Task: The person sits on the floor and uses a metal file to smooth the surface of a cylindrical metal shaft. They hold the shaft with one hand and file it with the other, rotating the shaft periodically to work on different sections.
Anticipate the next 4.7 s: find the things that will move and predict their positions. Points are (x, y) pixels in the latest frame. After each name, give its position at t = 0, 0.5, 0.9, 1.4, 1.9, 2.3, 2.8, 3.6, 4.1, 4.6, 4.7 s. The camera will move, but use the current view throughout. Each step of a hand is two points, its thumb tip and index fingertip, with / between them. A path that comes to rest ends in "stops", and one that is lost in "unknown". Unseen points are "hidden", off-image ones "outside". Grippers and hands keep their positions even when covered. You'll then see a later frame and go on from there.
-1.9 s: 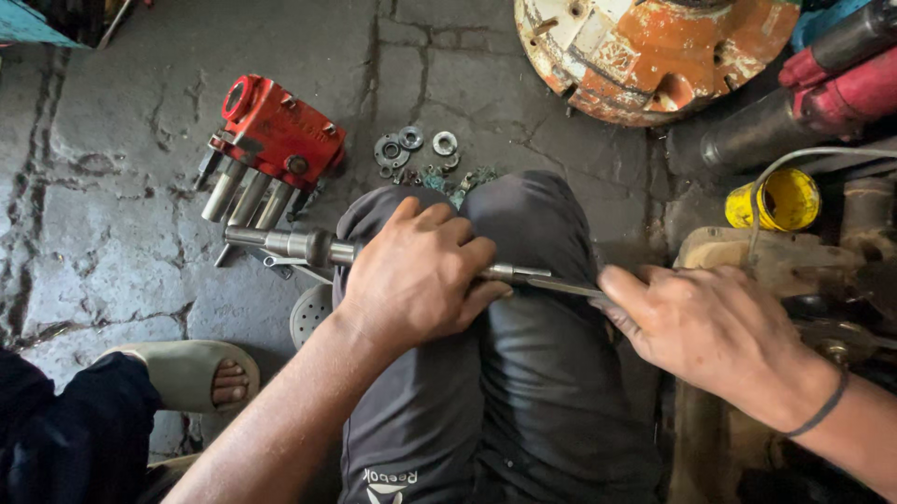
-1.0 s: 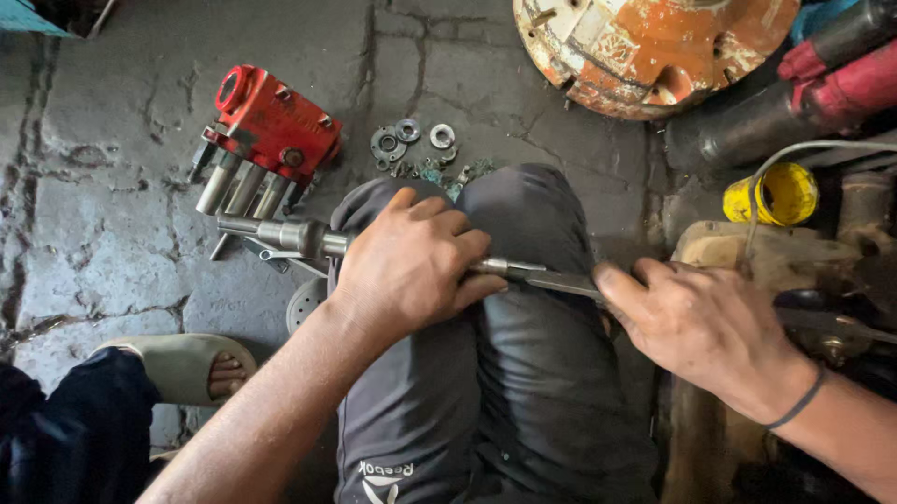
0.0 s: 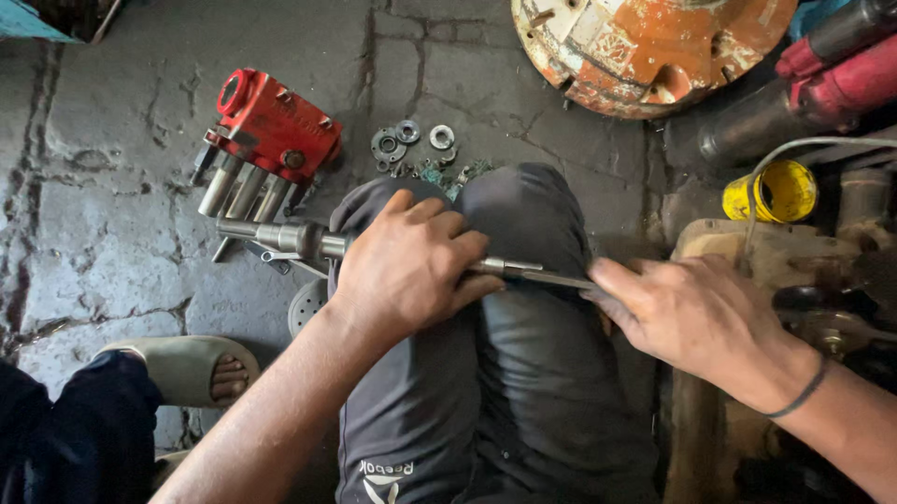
flat metal file: (694, 301) (688, 313) (693, 333) (627, 332) (535, 303) (580, 281) (571, 269) (557, 280) (540, 239) (546, 239) (561, 283)
left hand: (494, 288)/(467, 254) (491, 294)/(475, 255) (487, 290)/(464, 259) (492, 280)/(452, 217) (459, 275)/(416, 196) (437, 244)/(371, 245) (445, 242)/(393, 233) (452, 261)/(387, 247) (447, 266)/(413, 229) (488, 249)/(453, 216) (493, 249)/(453, 219)
right hand: (592, 300)/(588, 268) (569, 318)/(582, 290) (635, 318)/(651, 304) (573, 334)/(544, 338) (515, 319)/(514, 240) (568, 280)/(576, 213) (555, 275)/(566, 206) (514, 276)/(528, 187) (511, 253)/(527, 175) (515, 243)/(527, 164) (524, 254)/(528, 181)

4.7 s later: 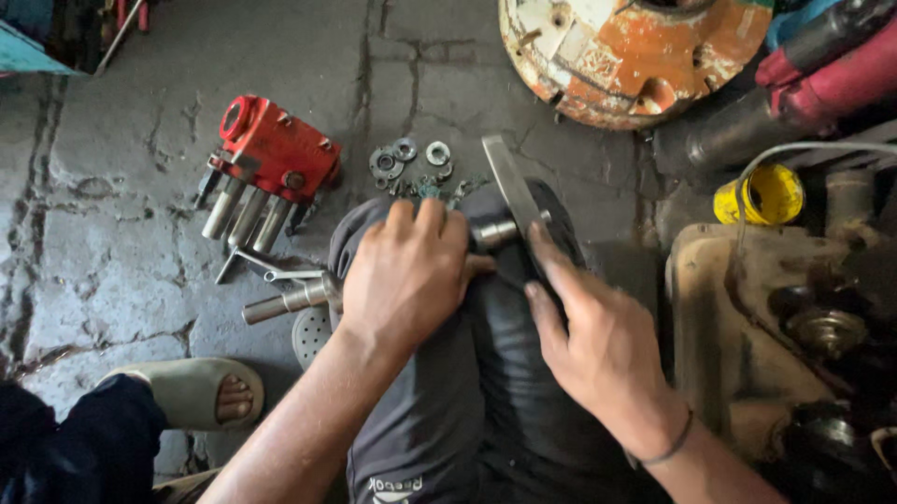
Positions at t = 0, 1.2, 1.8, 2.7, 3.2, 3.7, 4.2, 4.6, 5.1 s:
steel crankshaft: (381, 272) (405, 233) (406, 151) (400, 120) (385, 113) (376, 136) (411, 144) (387, 146) (360, 119)
flat metal file: (558, 291) (674, 129) outside outside outside (569, 55) (534, 23) outside (386, 95)
left hand: (490, 260)/(450, 231) (511, 236)/(457, 200) (496, 128)/(456, 111) (459, 147)/(450, 115) (454, 110)/(454, 90) (450, 115)/(427, 115) (469, 130)/(436, 82) (449, 115)/(439, 120) (439, 119)/(402, 98)
right hand: (520, 264)/(521, 192) (612, 141)/(580, 125) outside/(560, 5) (463, 37)/(466, 42) outside outside/(541, 49) outside/(491, 17) outside (500, 67)/(484, 24)

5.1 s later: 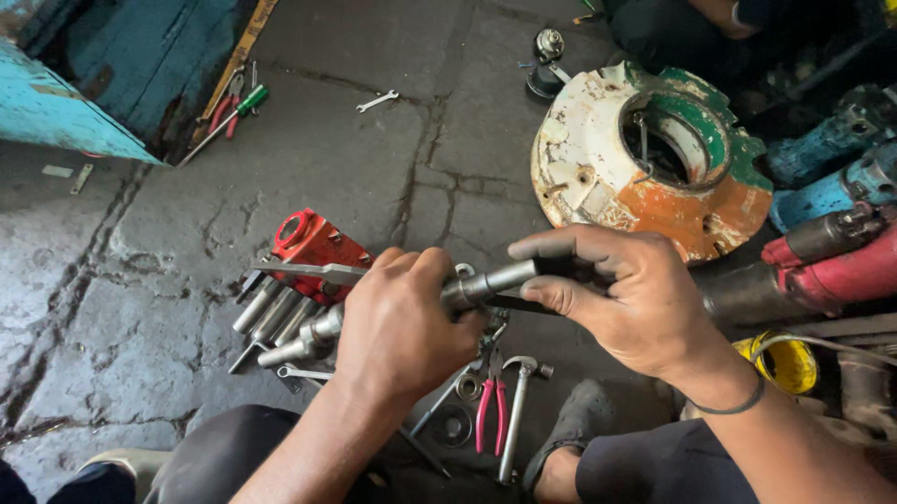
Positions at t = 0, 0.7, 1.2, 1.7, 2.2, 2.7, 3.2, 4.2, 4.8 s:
steel crankshaft: (401, 312) (386, 318) (388, 321) (395, 327) (396, 328) (401, 327) (403, 328) (407, 325) (426, 342)
flat metal file: (428, 288) (411, 293) (411, 299) (423, 305) (433, 310) (441, 315) (450, 313) (439, 303) (536, 373)
left hand: (471, 314)/(441, 294) (465, 324)/(432, 301) (464, 328)/(432, 304) (468, 328)/(435, 299) (468, 326)/(440, 303) (473, 323)/(446, 299) (479, 329)/(451, 301) (471, 338)/(445, 304) (481, 338)/(470, 339)
right hand: (532, 295)/(522, 256) (532, 293)/(521, 267) (530, 294)/(522, 268) (523, 293)/(517, 268) (515, 292)/(511, 263) (541, 268)/(536, 251) (525, 267)/(524, 278) (532, 243)/(513, 265) (521, 288)/(492, 262)

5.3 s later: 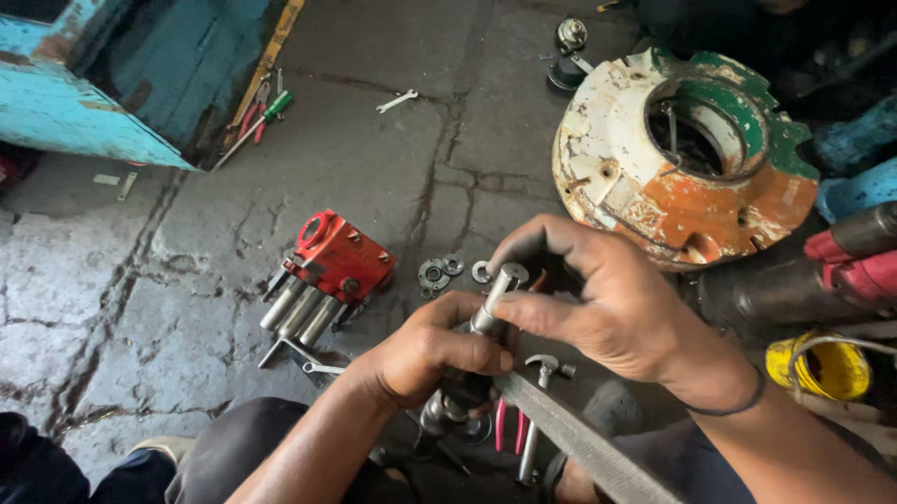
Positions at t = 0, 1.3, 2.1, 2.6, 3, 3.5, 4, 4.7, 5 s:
steel crankshaft: (469, 357) (451, 353) (430, 329) (433, 329) (431, 328) (438, 334) (431, 325) stops
flat metal file: (549, 417) (527, 291) (499, 349) (488, 349) (484, 345) (487, 356) (493, 356) (489, 356) (488, 350)
left hand: (500, 359)/(507, 353) (466, 289)/(481, 303) (402, 222)/(437, 267) (409, 217)/(443, 264) (408, 218)/(448, 239) (406, 219)/(449, 244) (406, 214)/(452, 244) stops
right hand: (507, 308)/(499, 275) (510, 301)/(498, 287) (479, 343)/(488, 254) (464, 334)/(476, 248) (456, 328)/(465, 238) (455, 322)/(468, 238) (465, 334)/(475, 261) (464, 327)/(476, 247) (459, 325)/(472, 247)

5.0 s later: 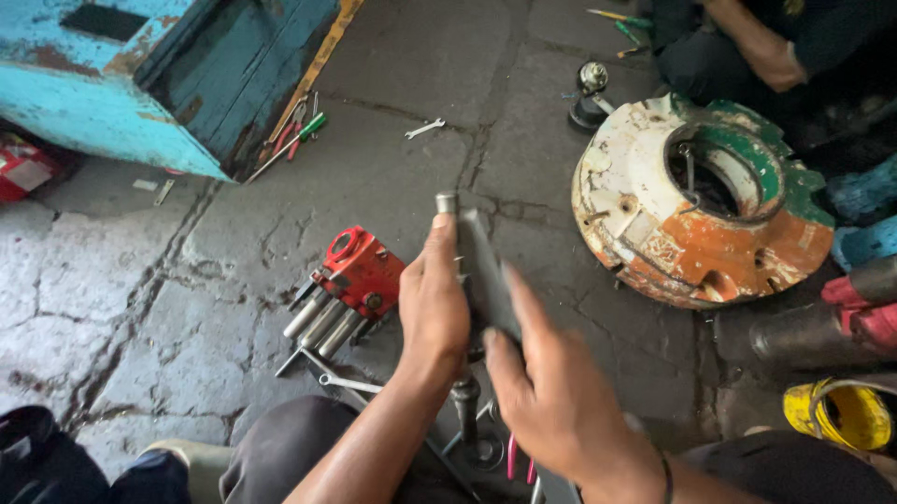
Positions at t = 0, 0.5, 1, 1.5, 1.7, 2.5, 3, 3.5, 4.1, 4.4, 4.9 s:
steel crankshaft: (457, 330) (459, 325) (464, 324) (459, 317) (457, 320) (456, 324) (470, 339) (459, 326) (457, 324) (467, 325) (478, 353)
flat metal file: (517, 360) (518, 359) (547, 354) (534, 351) (527, 365) (529, 379) (609, 352) (563, 359) (568, 344) (580, 342) (579, 340)
left hand: (437, 223)/(479, 255) (444, 222)/(479, 257) (439, 212)/(469, 272) (446, 215)/(483, 257) (451, 218)/(487, 252) (458, 222)/(480, 253) (451, 221)/(495, 290) (446, 219)/(483, 272) (464, 225)/(495, 274) (457, 226)/(496, 281) (457, 241)/(504, 331)
right hand: (490, 334)/(504, 260) (487, 336)/(499, 263) (515, 349)/(516, 273) (512, 344)/(517, 260) (504, 340)/(518, 252) (492, 325)/(504, 249) (581, 277)/(567, 275) (530, 320)/(527, 323) (532, 297)/(529, 302) (558, 285)/(534, 283) (562, 284)/(532, 282)

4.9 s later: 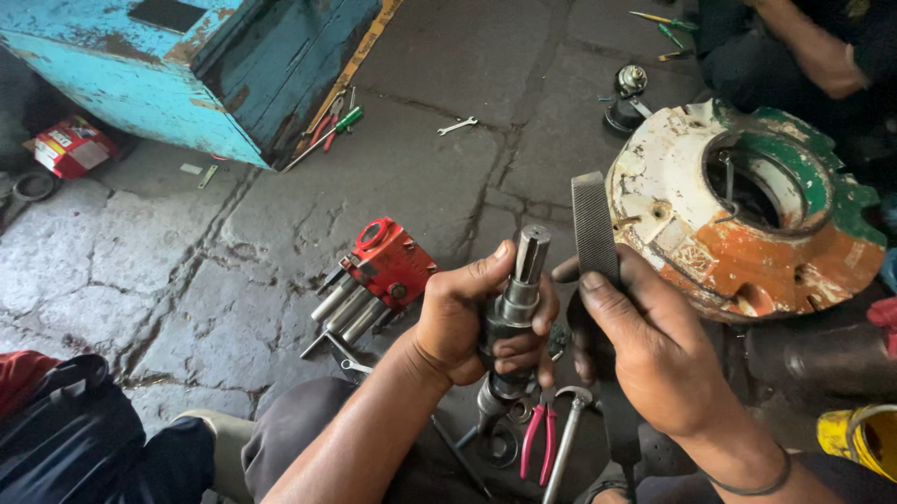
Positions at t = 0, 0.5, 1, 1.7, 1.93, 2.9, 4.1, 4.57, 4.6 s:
steel crankshaft: (507, 343) (510, 345) (487, 301) (482, 302) (498, 314) (488, 305) (491, 315) stops
flat metal file: (608, 339) (605, 334) (586, 352) (570, 349) (560, 367) (550, 357) (547, 379) (547, 366) (544, 381)
left hand: (494, 235)/(534, 324) (505, 243)/(537, 331) (458, 219)/(503, 258) (475, 225)/(513, 248) (507, 226)/(516, 260) (494, 220)/(515, 259) (500, 226)/(524, 247) (503, 223)/(521, 263) (502, 223)/(521, 260)
right hand: (594, 283)/(564, 280) (586, 283)/(558, 279) (551, 308)/(553, 314) (529, 314)/(535, 297) (532, 289)/(535, 279) (521, 305)/(519, 312) stops

